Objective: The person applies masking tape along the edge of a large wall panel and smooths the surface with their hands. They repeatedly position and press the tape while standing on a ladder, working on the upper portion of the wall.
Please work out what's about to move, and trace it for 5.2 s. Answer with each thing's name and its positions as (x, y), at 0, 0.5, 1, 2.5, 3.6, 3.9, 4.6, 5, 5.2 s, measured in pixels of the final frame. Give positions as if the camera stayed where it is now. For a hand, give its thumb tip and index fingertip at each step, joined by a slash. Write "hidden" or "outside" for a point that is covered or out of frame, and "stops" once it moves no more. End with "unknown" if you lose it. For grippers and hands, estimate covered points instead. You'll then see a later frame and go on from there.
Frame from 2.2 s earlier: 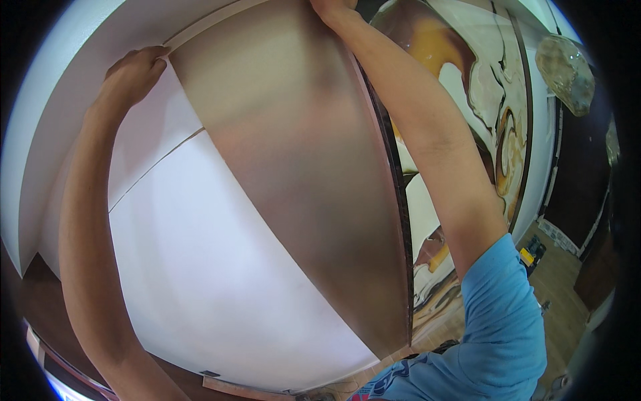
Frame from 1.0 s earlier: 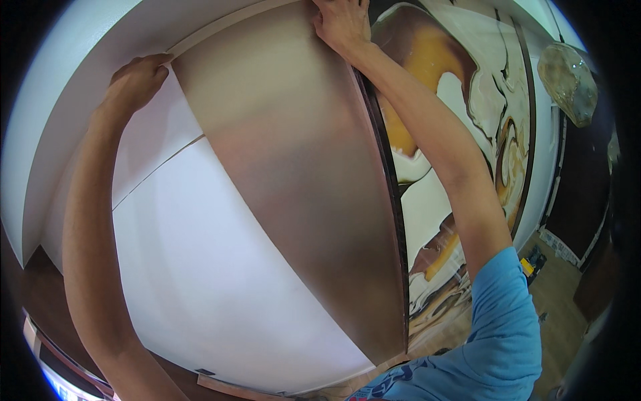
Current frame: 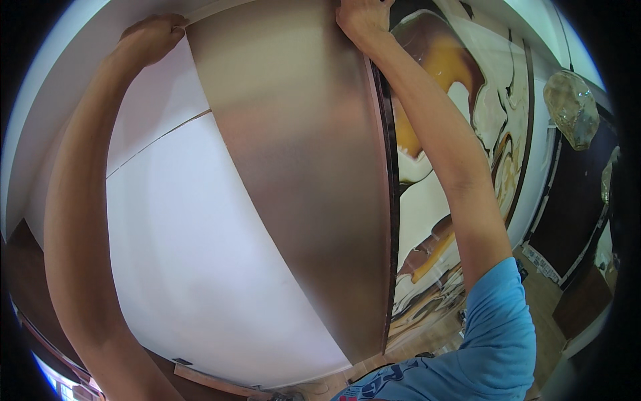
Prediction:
masking tape strip: (220, 6) outside outside outside (193, 138) (184, 206) (273, 102) (269, 23) (240, 10)
left hand: (176, 27)/(180, 20) (173, 31)/(181, 21) (160, 40)/(176, 21) (143, 46)/(169, 18) (123, 64)/(154, 28) (188, 40)/(212, 16) (192, 25)/(224, 1) (136, 54)/(162, 9) (147, 54)/(166, 16)
right hand: outside (343, 4)/outside (307, 24)/outside (296, 19)/outside (307, 44)/(308, 18) (310, 193)/(296, 165) (321, 158)/(310, 143) (354, 34)/(346, 30) outside

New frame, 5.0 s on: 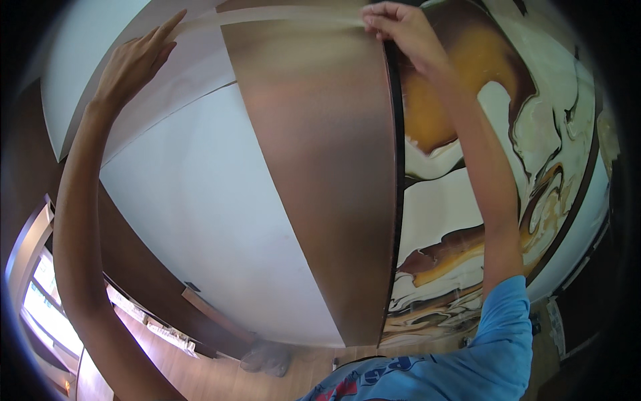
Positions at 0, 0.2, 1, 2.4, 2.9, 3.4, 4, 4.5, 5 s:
masking tape strip: (275, 13) (254, 2) outside hidden hidden hidden hidden hidden hidden
masking tape roll: hidden hidden hidden (425, 275) (419, 262) (387, 229) hidden hidden hidden
left hand: (171, 43)/(184, 11) (182, 40)/(192, 13) (187, 44)/(192, 19) (379, 106)/(367, 88) (416, 61)/(406, 55) (355, 13)/(342, 16) (196, 27)/(196, 31) (214, 13)/(210, 17) (219, 8)/(217, 13)
right hand: (366, 18)/(363, 15) outside outside (393, 35)/(368, 17) (469, 34)/(465, 4) (370, 238)/(409, 186) outside outside outside

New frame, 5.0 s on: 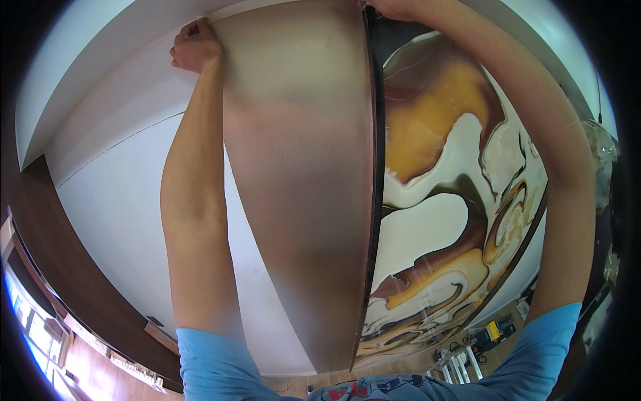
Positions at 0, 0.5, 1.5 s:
right hand: (376, 1)/outside (373, 4)/outside (363, 6)/outside

